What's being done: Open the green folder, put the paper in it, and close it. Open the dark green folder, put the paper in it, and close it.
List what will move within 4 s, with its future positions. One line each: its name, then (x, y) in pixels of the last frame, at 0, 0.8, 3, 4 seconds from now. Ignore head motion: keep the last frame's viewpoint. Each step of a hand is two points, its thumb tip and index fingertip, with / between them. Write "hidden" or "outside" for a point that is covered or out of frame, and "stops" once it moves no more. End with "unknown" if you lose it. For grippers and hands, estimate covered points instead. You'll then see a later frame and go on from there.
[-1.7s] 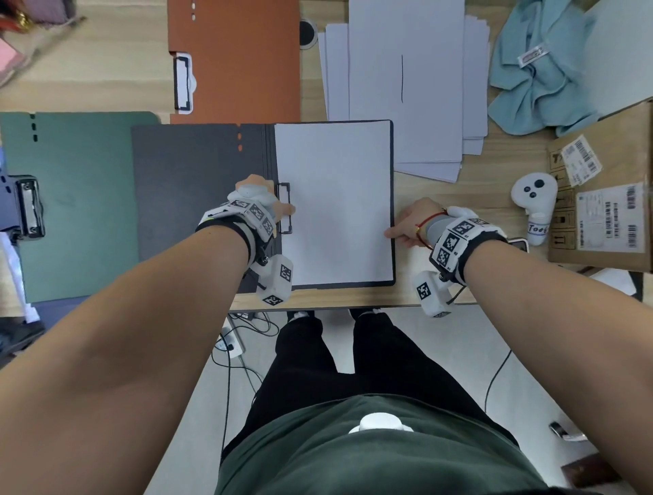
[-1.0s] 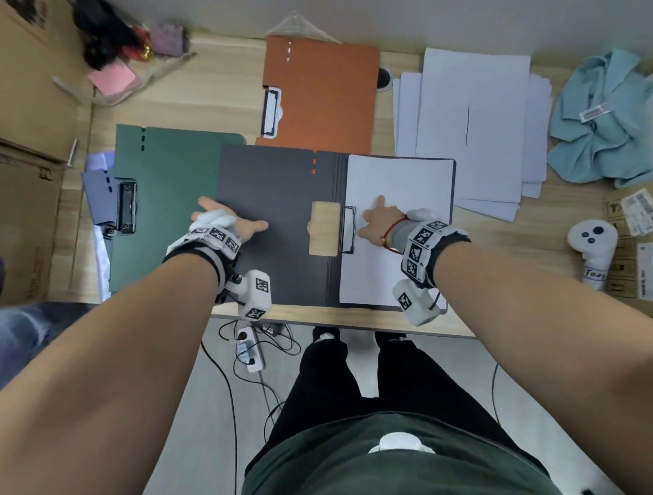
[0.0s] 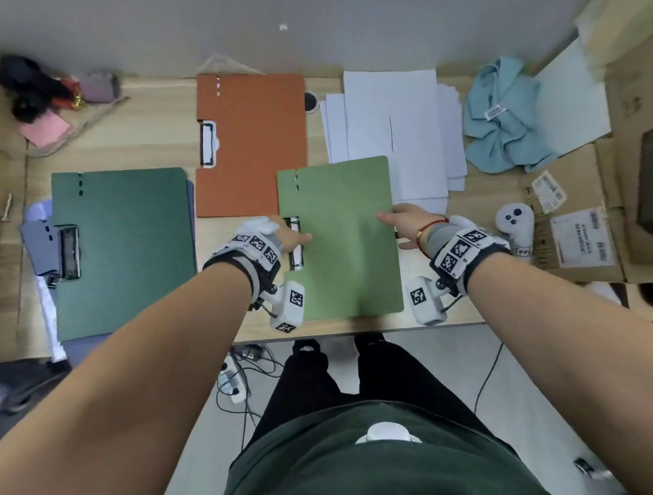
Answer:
light green clip folder: (343, 240) (281, 176) (255, 117) (255, 117)
dark green clip folder: (124, 250) (124, 250) (116, 236) (146, 186)
left hand: (311, 235)/(282, 243) (251, 155)/(231, 175) (116, 242)/(60, 236) (58, 165)/(80, 196)
right hand: (377, 214)/(383, 218) (338, 205)/(337, 202) (181, 236)/(194, 241) (205, 186)/(229, 164)

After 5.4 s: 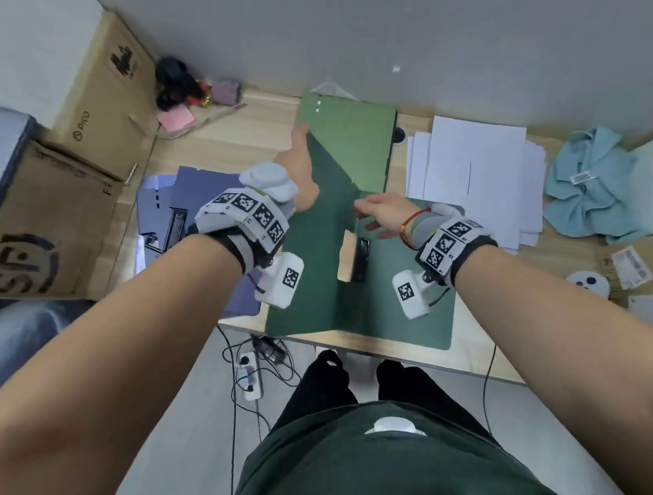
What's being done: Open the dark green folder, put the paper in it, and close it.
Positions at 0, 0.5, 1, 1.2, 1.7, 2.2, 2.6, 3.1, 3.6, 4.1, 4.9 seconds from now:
white paper sheets marked with a line: (473, 179) (473, 179) (473, 179) (473, 179) (475, 181) (508, 111) (489, 136) (470, 127) (420, 200) (405, 222) (418, 268)
left hand: (307, 180)/(300, 130) (262, 218)/(263, 205) (399, 185)/(390, 171) (439, 188)/(413, 173) (447, 184)/(424, 177) (456, 120)/(446, 116) (452, 127)/(445, 120) (430, 128)/(420, 126) (373, 200)/(369, 196) (372, 208)/(351, 218) (367, 261)/(356, 255)
right hand: (353, 200)/(351, 211) (353, 250)/(360, 254) (477, 194)/(484, 194) (507, 193)/(519, 192) (507, 193)/(518, 193) (531, 144)/(535, 133) (520, 147)/(527, 137) (509, 140)/(509, 136) (447, 214)/(453, 211) (432, 219)/(451, 222) (446, 269)/(461, 274)

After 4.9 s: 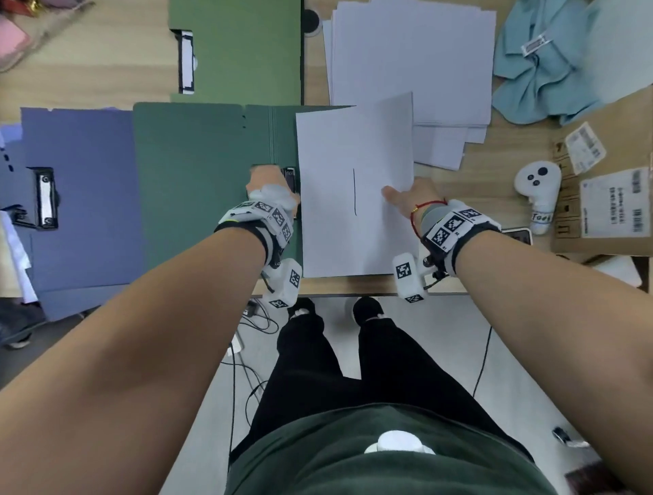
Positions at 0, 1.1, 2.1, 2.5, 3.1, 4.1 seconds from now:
dark green clip folder: (245, 179) (245, 179) (245, 179) (245, 179) (245, 179) (205, 193)
white paper sheets marked with a line: (357, 191) (342, 186) (339, 189) (339, 190) (337, 182) (337, 182)
left hand: (296, 193)/(283, 188) (290, 196)/(286, 187) (296, 191)/(285, 185) (295, 195)/(286, 189) (295, 196)/(281, 191) (160, 178)/(114, 191)
right hand: (387, 187)/(407, 190) (369, 182)/(397, 184) (363, 187)/(396, 185) (365, 189)/(394, 185) (387, 205)/(401, 205) (282, 204)/(307, 188)

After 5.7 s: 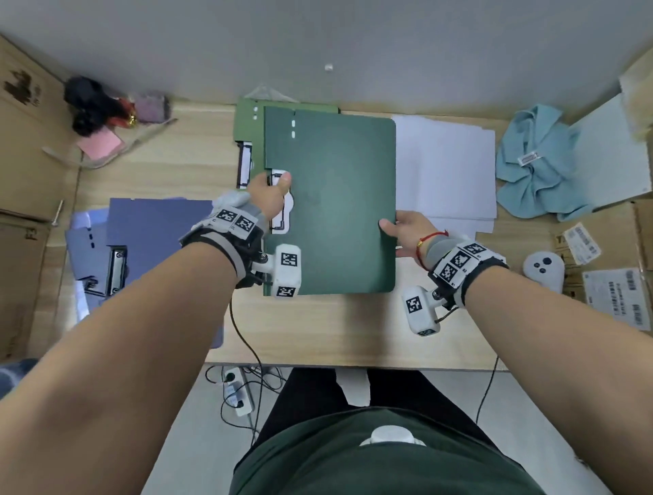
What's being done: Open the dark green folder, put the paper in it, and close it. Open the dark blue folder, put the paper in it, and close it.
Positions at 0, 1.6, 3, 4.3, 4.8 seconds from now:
dark green clip folder: (331, 202) (281, 161) (285, 152) stops
dark blue clip folder: (151, 233) (151, 233) (146, 246) (394, 280) (370, 299)
left hand: (288, 171)/(279, 180) (232, 211)/(225, 207) (66, 224)/(70, 262) (377, 277)/(342, 275) (342, 196)/(326, 166)
right hand: (378, 220)/(375, 221) (325, 192)/(340, 174) (181, 249)/(192, 238) (440, 258)/(442, 268) (358, 198)/(343, 211)

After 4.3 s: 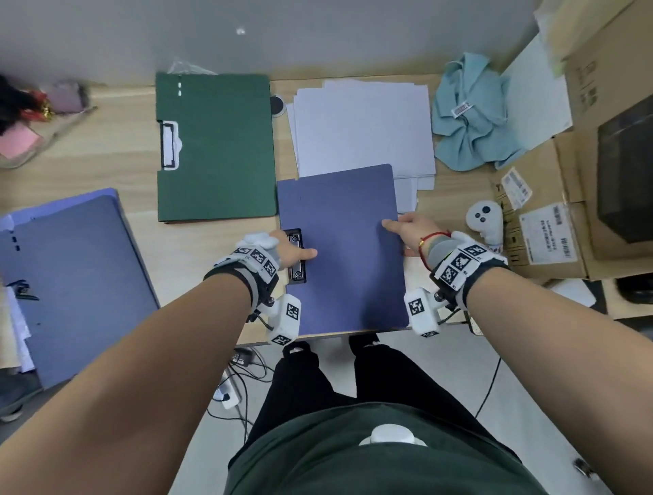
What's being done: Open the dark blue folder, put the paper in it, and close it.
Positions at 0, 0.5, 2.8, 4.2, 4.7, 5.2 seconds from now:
dark blue clip folder: (344, 250) (304, 267) (304, 282) stops
blank white paper sheets: (362, 128) (362, 128) (355, 113) (343, 133) (342, 142) (339, 158)
left hand: (321, 247)/(293, 252) (252, 160)/(236, 132) (322, 134)/(330, 126) (294, 127)/(282, 96) (294, 121)/(290, 97) (287, 160)/(282, 157)
right hand: (379, 220)/(384, 230) (270, 160)/(260, 177) (388, 157)/(386, 162) (367, 146)/(379, 134) (373, 143)/(382, 128) (376, 163)/(391, 153)

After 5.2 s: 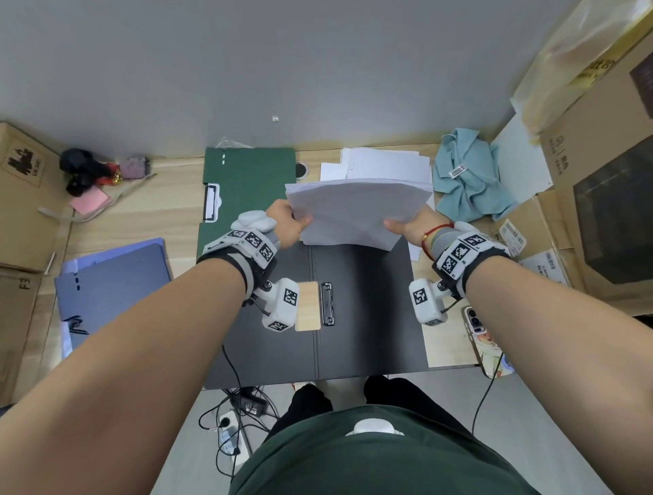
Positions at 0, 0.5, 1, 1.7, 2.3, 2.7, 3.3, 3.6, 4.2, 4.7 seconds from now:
dark blue clip folder: (318, 316) (318, 316) (318, 316) (318, 316) (318, 316) (318, 316) (318, 316) (315, 305) (292, 306) (372, 299)
blank white paper sheets: (353, 212) (345, 231) (378, 287) (380, 293) (368, 299) (370, 300) (370, 303) (370, 303) (370, 303) hidden
left hand: (310, 215)/(306, 212) (305, 205)/(299, 200) (336, 292)/(325, 292) (332, 301)/(324, 298) (327, 302)/(327, 293) (333, 297)/(324, 290) (333, 296)/(313, 298) (268, 288)/(224, 272) (269, 227)/(258, 246) (343, 277)/(328, 266)
right hand: (384, 216)/(397, 208) (368, 233)/(374, 229) (404, 286)/(423, 284) (402, 290)/(418, 291) (387, 296)/(410, 296) (388, 299)/(410, 300) (415, 300)/(419, 296) (342, 269)/(344, 260) (285, 251)/(306, 268) (391, 259)/(397, 260)

